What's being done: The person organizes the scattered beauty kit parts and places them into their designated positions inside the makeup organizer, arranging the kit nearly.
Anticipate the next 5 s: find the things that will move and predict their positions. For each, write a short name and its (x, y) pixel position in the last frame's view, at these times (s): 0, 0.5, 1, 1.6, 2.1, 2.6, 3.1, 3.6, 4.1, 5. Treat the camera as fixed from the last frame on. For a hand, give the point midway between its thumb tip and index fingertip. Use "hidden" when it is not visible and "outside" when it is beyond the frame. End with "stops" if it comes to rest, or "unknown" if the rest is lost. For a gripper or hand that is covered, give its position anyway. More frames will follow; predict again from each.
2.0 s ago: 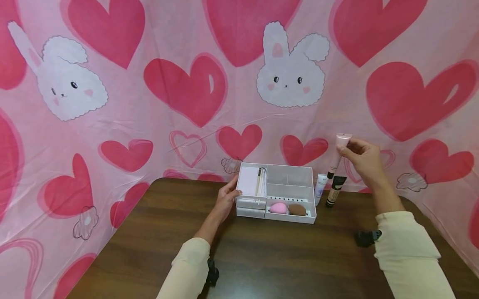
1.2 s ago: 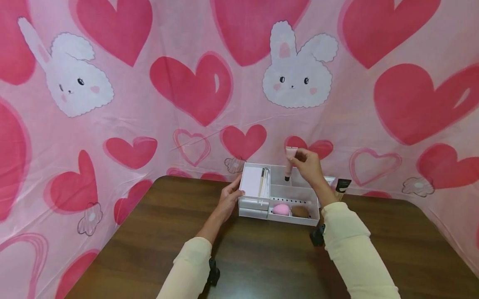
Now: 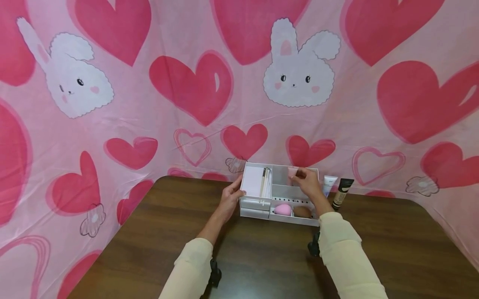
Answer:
pink cosmetic tube: (291, 175) (284, 175) (278, 174) stops
black and beige foundation tube: (342, 193) (342, 193) (342, 193) (342, 193) (342, 193) (342, 193) (342, 192) (343, 191) (351, 178) (345, 150)
right hand: (293, 174) (292, 173) (292, 172) (305, 168) (343, 168) (355, 179) (348, 184) (349, 184) (360, 171) (352, 139)

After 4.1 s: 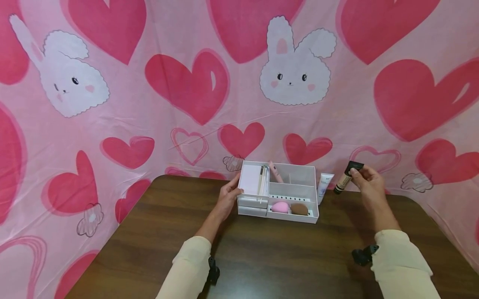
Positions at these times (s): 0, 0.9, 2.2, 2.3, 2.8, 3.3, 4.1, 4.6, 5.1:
black and beige foundation tube: (347, 176) (341, 148) (296, 169) (296, 170) (296, 175) stops
right hand: (355, 169) (348, 137) (299, 162) (298, 163) (298, 171) (298, 172) (311, 148) (333, 155) (330, 173)

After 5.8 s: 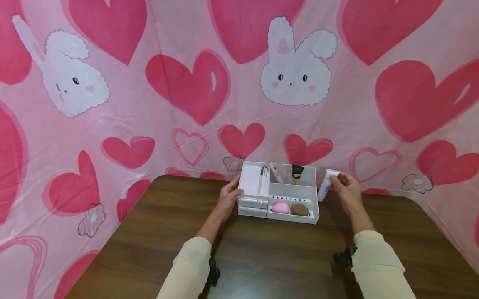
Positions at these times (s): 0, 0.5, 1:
white and pale blue tube: (327, 184) (329, 165) (313, 172)
right hand: (334, 175) (340, 154) (319, 164)

